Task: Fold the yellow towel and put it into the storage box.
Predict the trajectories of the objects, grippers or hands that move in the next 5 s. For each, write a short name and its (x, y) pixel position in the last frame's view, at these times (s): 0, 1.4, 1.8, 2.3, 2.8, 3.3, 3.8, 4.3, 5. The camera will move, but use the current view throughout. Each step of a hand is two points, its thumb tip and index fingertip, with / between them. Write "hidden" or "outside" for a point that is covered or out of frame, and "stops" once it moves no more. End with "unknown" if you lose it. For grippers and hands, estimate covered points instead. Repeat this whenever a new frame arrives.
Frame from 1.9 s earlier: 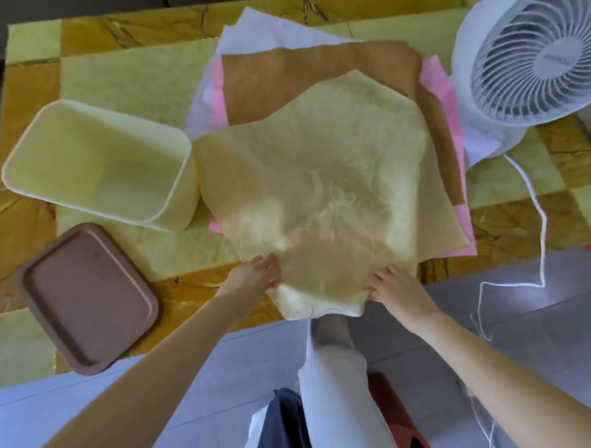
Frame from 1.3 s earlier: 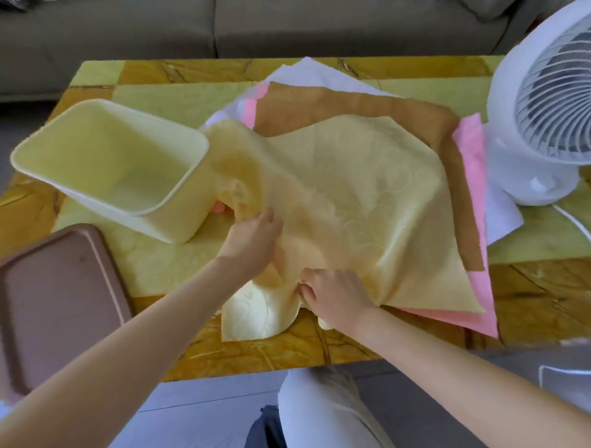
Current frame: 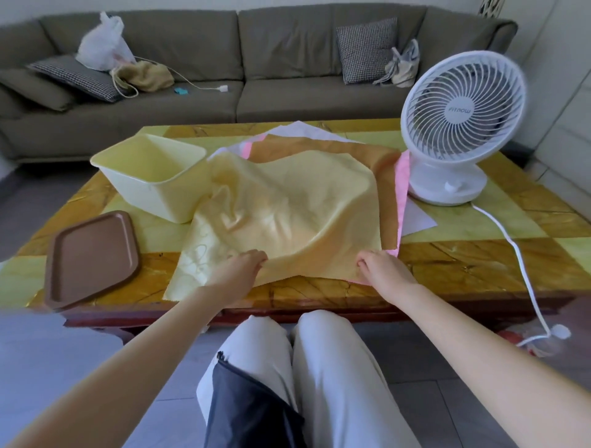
yellow towel: (286, 220) (316, 260) (326, 255) (321, 241) (315, 238) (314, 233) (327, 234) (328, 241) (316, 246)
left hand: (257, 258)/(265, 260) (290, 313)/(276, 322) (267, 221)/(266, 226) (273, 185)/(275, 185) (291, 188)/(291, 180) (330, 274)/(328, 257) (334, 265)/(351, 257) (269, 250)/(263, 237) (207, 259)/(213, 247)
right hand: (364, 259)/(359, 264) (448, 311)/(428, 295) (407, 212)/(410, 214) (384, 187)/(382, 188) (354, 198)/(352, 184) (412, 261)/(433, 262) (446, 241)/(456, 254) (339, 269)/(336, 249) (343, 245)/(338, 244)

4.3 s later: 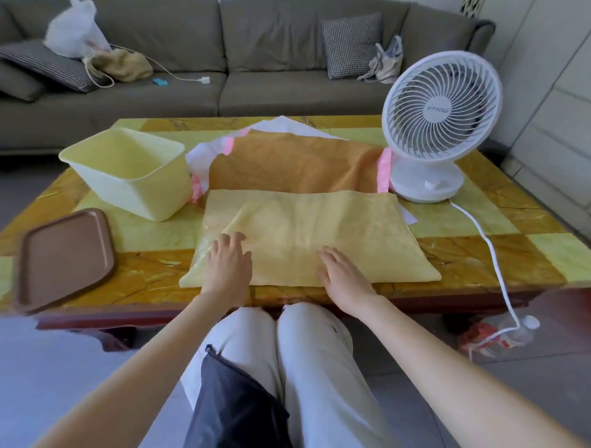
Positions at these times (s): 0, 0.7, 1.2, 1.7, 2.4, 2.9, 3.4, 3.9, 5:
yellow towel: (309, 238) (293, 243) (296, 246) (296, 245) (298, 244) (299, 241) (305, 236) (307, 236) (312, 261)
left hand: (248, 249)/(242, 236) (184, 259)/(191, 246) (259, 211)/(257, 196) (228, 204)/(225, 207) (211, 188)/(217, 192) (240, 194)/(243, 188) (270, 246)/(273, 234) (290, 287)/(286, 265) (262, 239)/(258, 240)
right hand: (319, 267)/(316, 246) (323, 243)/(319, 241) (288, 210)/(291, 198) (295, 207)/(308, 214) (310, 194)/(312, 197) (294, 206)/(291, 190) (325, 258)/(322, 244) (351, 269)/(343, 261) (375, 228)/(379, 229)

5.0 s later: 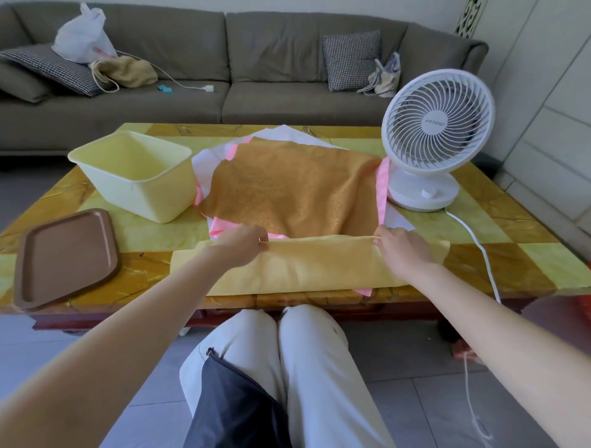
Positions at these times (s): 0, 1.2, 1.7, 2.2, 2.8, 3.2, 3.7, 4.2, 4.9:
yellow towel: (314, 263) (301, 257) (307, 258) (307, 258) (338, 249) (328, 250) (337, 257) (338, 255) (333, 248)
left hand: (266, 241)/(262, 242) (260, 235)/(264, 233) (225, 268)/(229, 259) (201, 273)/(177, 270) (270, 229)/(267, 225) (286, 263)/(285, 240) (268, 272)/(288, 261) (282, 271)/(295, 261) (290, 244)/(291, 244)
right hand: (375, 233)/(379, 234) (311, 234)/(306, 218) (262, 272)/(259, 259) (251, 276)/(255, 256) (271, 209)/(267, 234) (329, 239)/(323, 246) (346, 257)/(349, 258) (339, 255)/(348, 266) (323, 270)/(326, 246)

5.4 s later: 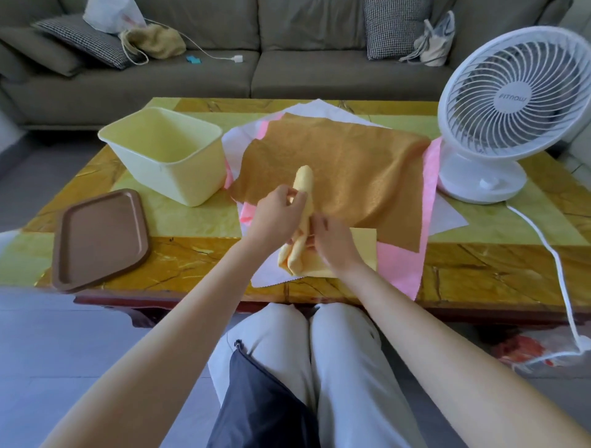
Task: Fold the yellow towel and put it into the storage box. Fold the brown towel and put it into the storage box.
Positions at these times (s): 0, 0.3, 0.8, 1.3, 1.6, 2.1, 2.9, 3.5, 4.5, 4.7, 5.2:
yellow towel: (309, 236) (341, 242) (335, 247) (333, 248) (331, 247) (293, 166) (216, 114) (207, 185) (184, 179) stops
brown towel: (337, 174) (337, 174) (337, 174) (337, 174) (337, 174) (337, 174) (337, 174) (337, 174) (337, 174) (337, 174) (331, 160)
pale yellow plastic storage box: (166, 155) (166, 155) (166, 155) (166, 155) (166, 155) (166, 155) (186, 177) (178, 185) (179, 175) stops
left hand: (301, 190)/(300, 196) (346, 261)/(344, 235) (288, 261)/(306, 253) (304, 264)/(306, 262) (299, 270)/(293, 266) (212, 197)/(218, 172) (188, 190)/(186, 187) (181, 209)/(179, 202) (270, 238)/(274, 222) (275, 244)/(278, 230) (290, 227)/(294, 195)
right hand: (314, 213)/(301, 231) (367, 230)/(363, 247) (369, 247)/(367, 247) (359, 248)/(372, 249) (355, 247)/(355, 249) (302, 149)/(308, 135) (233, 93)/(240, 100) (203, 180)/(210, 176) (350, 237)/(347, 216) (355, 227)/(353, 214) (361, 194)/(355, 195)

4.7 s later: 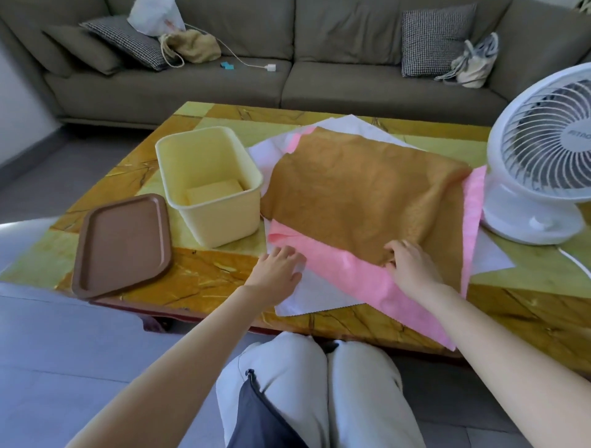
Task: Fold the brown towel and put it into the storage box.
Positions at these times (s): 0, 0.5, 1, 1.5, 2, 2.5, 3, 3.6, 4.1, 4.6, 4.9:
brown towel: (369, 196) (373, 186) (387, 211) (382, 257) (393, 265) (389, 279) (375, 274) (375, 287) (383, 294) (390, 273) (381, 250)
left hand: (302, 268)/(305, 252) (320, 253)/(327, 219) (326, 254)/(340, 256) (341, 321)/(329, 326) (338, 334)/(324, 331) (296, 283)/(272, 262) (246, 281)/(255, 277) (325, 361)/(336, 356) (319, 338)/(313, 345) (319, 255)/(315, 255) (310, 202)/(314, 202)
right hand: (389, 258)/(387, 243) (404, 226)/(396, 226) (479, 278)/(471, 279) (497, 345)/(483, 332) (564, 345)/(538, 341) (466, 368)/(440, 336) (395, 389)/(391, 384) (430, 379)/(421, 366) (510, 363)/(500, 355) (505, 253)/(496, 249) (477, 208)/(472, 218)

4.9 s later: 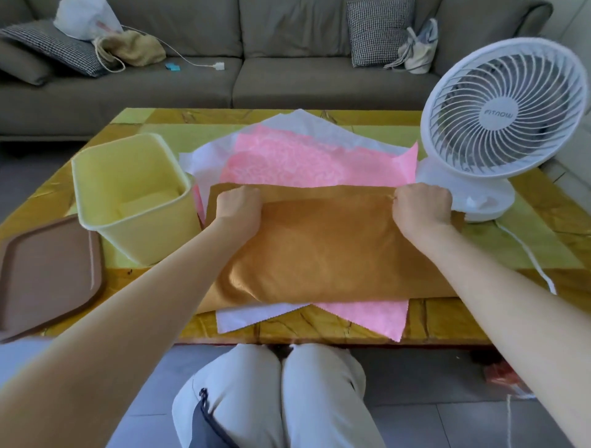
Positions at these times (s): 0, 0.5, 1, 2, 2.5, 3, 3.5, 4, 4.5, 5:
brown towel: (323, 245) (316, 234) (313, 231) (367, 275) (369, 275) (363, 274) (357, 276) stops
left hand: (246, 204)/(252, 204) (257, 194)/(256, 192) (344, 274)/(340, 254) (399, 328)/(390, 318) (271, 295)/(260, 282) (272, 239)/(279, 220) (285, 221)/(279, 221) (275, 208)/(276, 209) (273, 202)/(273, 204) (273, 203)/(271, 204)
right hand: (408, 193)/(406, 203) (374, 204)/(376, 186) (388, 252)/(401, 231) (518, 329)/(535, 313) (412, 315)/(411, 300) (367, 247)/(366, 224) (346, 230)/(349, 221) (351, 228)/(358, 218) (360, 208)/(368, 213) (364, 215)/(361, 213)

